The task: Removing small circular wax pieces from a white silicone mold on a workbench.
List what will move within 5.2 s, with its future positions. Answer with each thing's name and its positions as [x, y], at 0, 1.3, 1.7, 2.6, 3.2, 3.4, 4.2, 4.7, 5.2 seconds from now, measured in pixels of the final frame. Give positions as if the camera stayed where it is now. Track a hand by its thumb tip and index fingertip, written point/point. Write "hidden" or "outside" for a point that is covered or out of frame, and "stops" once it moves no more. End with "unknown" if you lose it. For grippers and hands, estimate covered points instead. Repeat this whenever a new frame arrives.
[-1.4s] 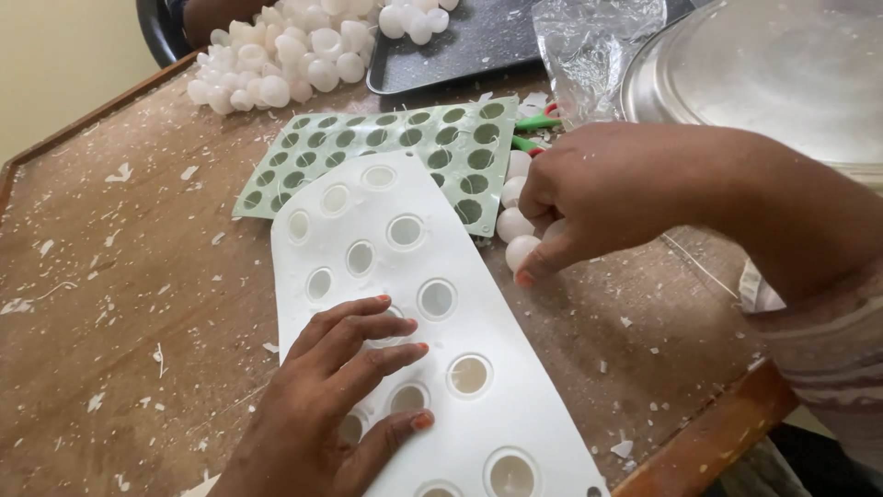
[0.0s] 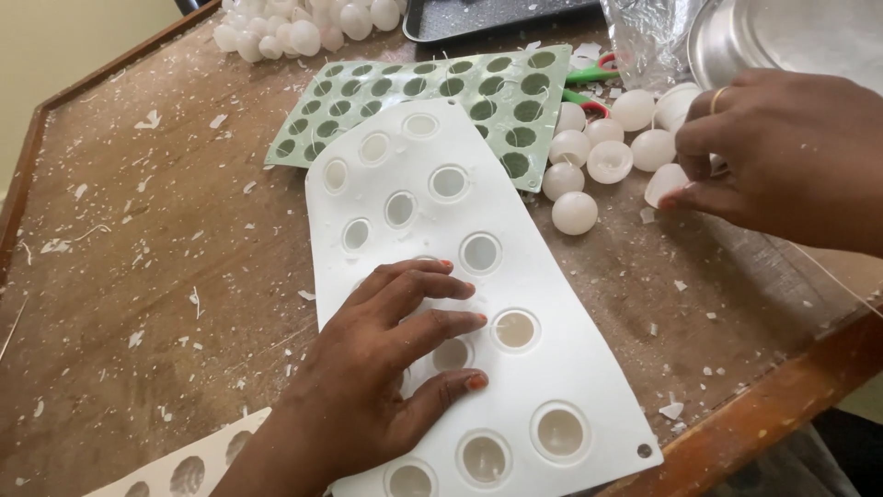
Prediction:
white silicone mold: [455, 304] [432, 314] [419, 324] [413, 311] stops
round white wax piece: [668, 185] hidden hidden hidden hidden hidden hidden [724, 243] hidden
round white wax piece: [515, 329] [448, 307] [452, 314] [440, 300] [450, 311] [451, 312] [448, 310] [441, 309] [435, 321]
left hand: [482, 383]/[476, 330] [446, 333]/[413, 280] [438, 339]/[414, 299] [467, 356]/[413, 284] [444, 334]/[421, 303] [460, 352]/[423, 297] [467, 356]/[428, 311] [469, 355]/[414, 314] [471, 358]/[416, 318]
right hand: [674, 212]/[721, 181] [474, 318]/[432, 266] [465, 328]/[498, 296] [459, 306]/[492, 295] [440, 298]/[455, 292] [442, 300]/[455, 291] [447, 293]/[473, 317] [447, 288]/[440, 302] [450, 314]/[454, 313]

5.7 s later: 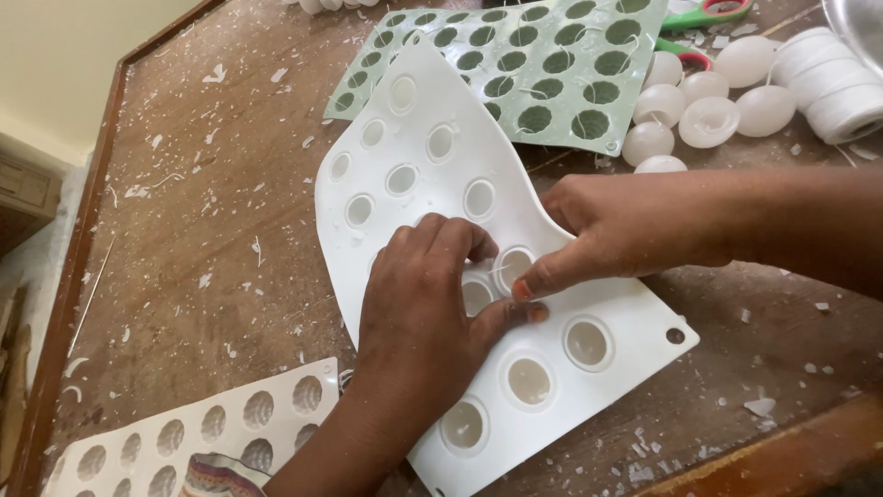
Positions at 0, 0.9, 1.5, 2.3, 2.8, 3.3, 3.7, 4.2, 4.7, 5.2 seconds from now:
round white wax piece: [515, 269] [517, 261] [518, 278] stops
left hand: [538, 320]/[482, 263] [522, 281]/[485, 247] [505, 259]/[489, 263] [506, 274]/[490, 255] [508, 271]/[493, 257] [503, 266]/[489, 259] [502, 267]/[492, 265] [504, 268]/[497, 264] [517, 267]/[495, 265] [554, 322]/[495, 281]
right hand: [523, 296]/[551, 270] [522, 291]/[535, 270] [529, 309]/[530, 276] [524, 318]/[528, 286] [529, 315]/[519, 285] [519, 321]/[511, 267] [524, 313]/[533, 260] [519, 321]/[519, 266] [531, 325]/[521, 284] [498, 257]/[501, 277]

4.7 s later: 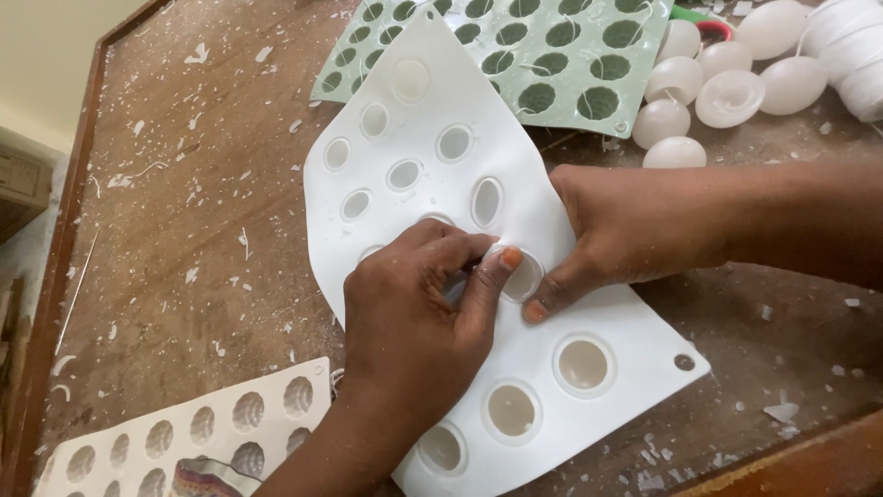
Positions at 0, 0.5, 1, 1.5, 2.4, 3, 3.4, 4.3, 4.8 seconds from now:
round white wax piece: [520, 276] [515, 273] [516, 269] [512, 265] [498, 268] [494, 272] [492, 277] [492, 283] [503, 275]
left hand: [516, 259]/[493, 256] [556, 316]/[492, 273] [554, 319]/[483, 278] [554, 307]/[481, 255] [520, 315]/[484, 264] [525, 317]/[483, 262] [529, 317]/[487, 251] [526, 315]/[488, 247] [533, 314]/[494, 239]
right hand: [532, 319]/[520, 275] [495, 248]/[499, 268] [494, 226]/[515, 242] [490, 228]/[543, 226] [515, 309]/[547, 247] [516, 312]/[535, 246] [517, 315]/[532, 266] [520, 319]/[553, 270] [541, 318]/[550, 278]

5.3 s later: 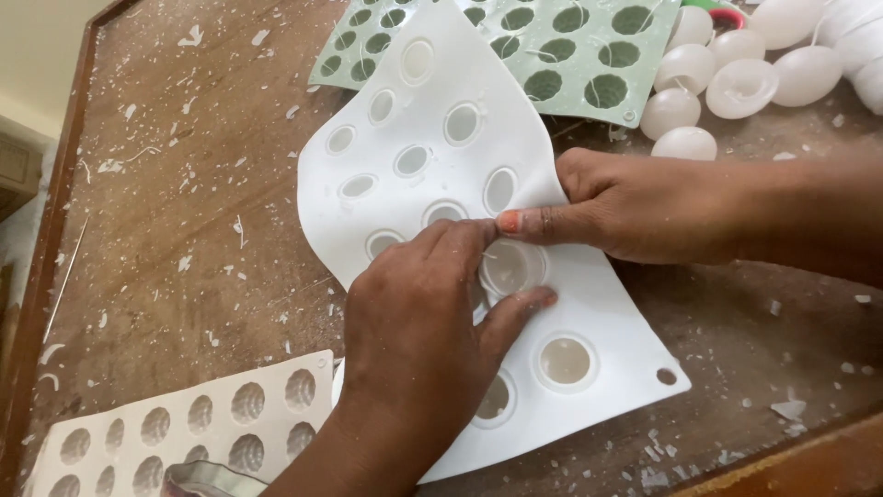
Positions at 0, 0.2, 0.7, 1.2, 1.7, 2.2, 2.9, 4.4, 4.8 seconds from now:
white silicone mold: [477, 255] [474, 253] [474, 255] [474, 257] [476, 256] [468, 261] [475, 234] [489, 261] [483, 253]
round white wax piece: [512, 265] [511, 262] [512, 261] [494, 236] [447, 222] [478, 223] hidden [837, 96] [837, 96]
left hand: [546, 302]/[496, 245] [545, 297]/[492, 244] [550, 298]/[488, 245] [501, 241]/[495, 240] [423, 200]/[440, 189] [449, 206]/[462, 172] [473, 301]/[464, 268] [499, 350]/[465, 264] [503, 328]/[463, 259]
right hand: [515, 225]/[549, 227] [500, 219]/[550, 241] [488, 217]/[517, 253] [492, 211]/[517, 253] [521, 221]/[605, 252] [502, 290]/[453, 194] [740, 211]/[712, 155] [525, 298]/[537, 242] [509, 289]/[493, 237]

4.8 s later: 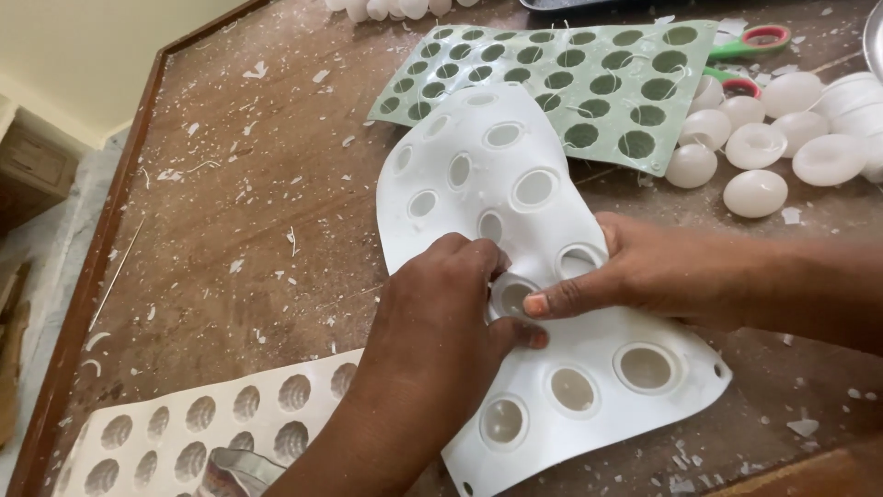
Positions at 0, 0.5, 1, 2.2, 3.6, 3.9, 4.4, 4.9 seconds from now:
white silicone mold: [521, 276] [523, 265] [522, 270] [533, 259] [539, 265] [538, 266] [544, 262] [547, 265]
left hand: [538, 344]/[502, 280] [520, 317]/[505, 261] [528, 330]/[508, 300] [520, 323]/[508, 265] [547, 339]/[521, 277] [536, 332]/[519, 266] [543, 328]/[533, 285] [538, 333]/[525, 284]
right hand: [544, 310]/[525, 265] [544, 293]/[532, 279] [554, 302]/[537, 287] [567, 317]/[547, 257] [553, 312]/[529, 290] [551, 321]/[547, 281] [563, 332]/[529, 273] [566, 336]/[537, 281]

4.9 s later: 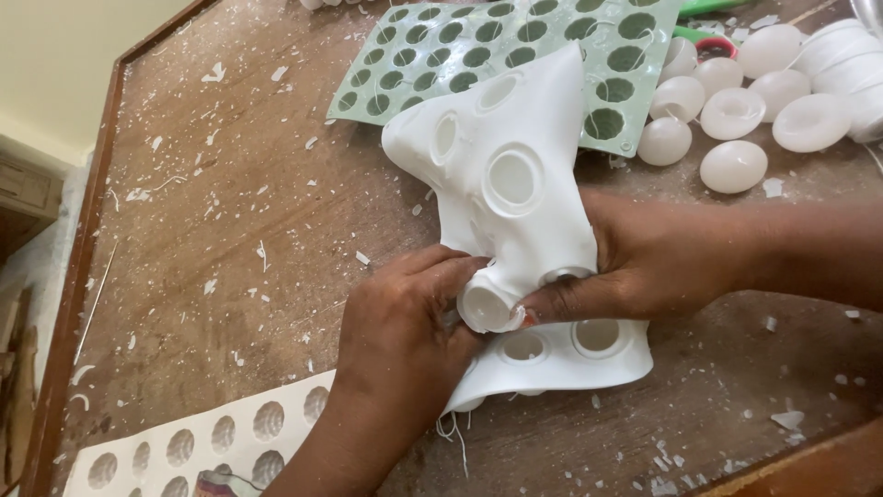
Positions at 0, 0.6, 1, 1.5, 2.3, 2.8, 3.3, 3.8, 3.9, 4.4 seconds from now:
white silicone mold: [510, 248] [504, 245] [500, 239] [498, 240] [502, 254] [508, 259] [505, 264] [485, 260] [482, 259] [481, 250]
left hand: [508, 321]/[490, 271] [513, 317]/[465, 245] [500, 298]/[477, 273] [476, 296]/[426, 227] [480, 301]/[493, 263] [485, 318]/[505, 264] [495, 309]/[496, 270] [527, 340]/[459, 286] [531, 346]/[457, 305] [493, 323]/[443, 286]
right hand: [536, 322]/[506, 265] [540, 284]/[530, 209] [530, 275]/[544, 214] [535, 268]/[549, 216] [530, 297]/[517, 253] [543, 295]/[516, 254] [526, 298]/[513, 261] [504, 282]/[502, 266] [498, 283]/[499, 268] [504, 276]/[487, 244]

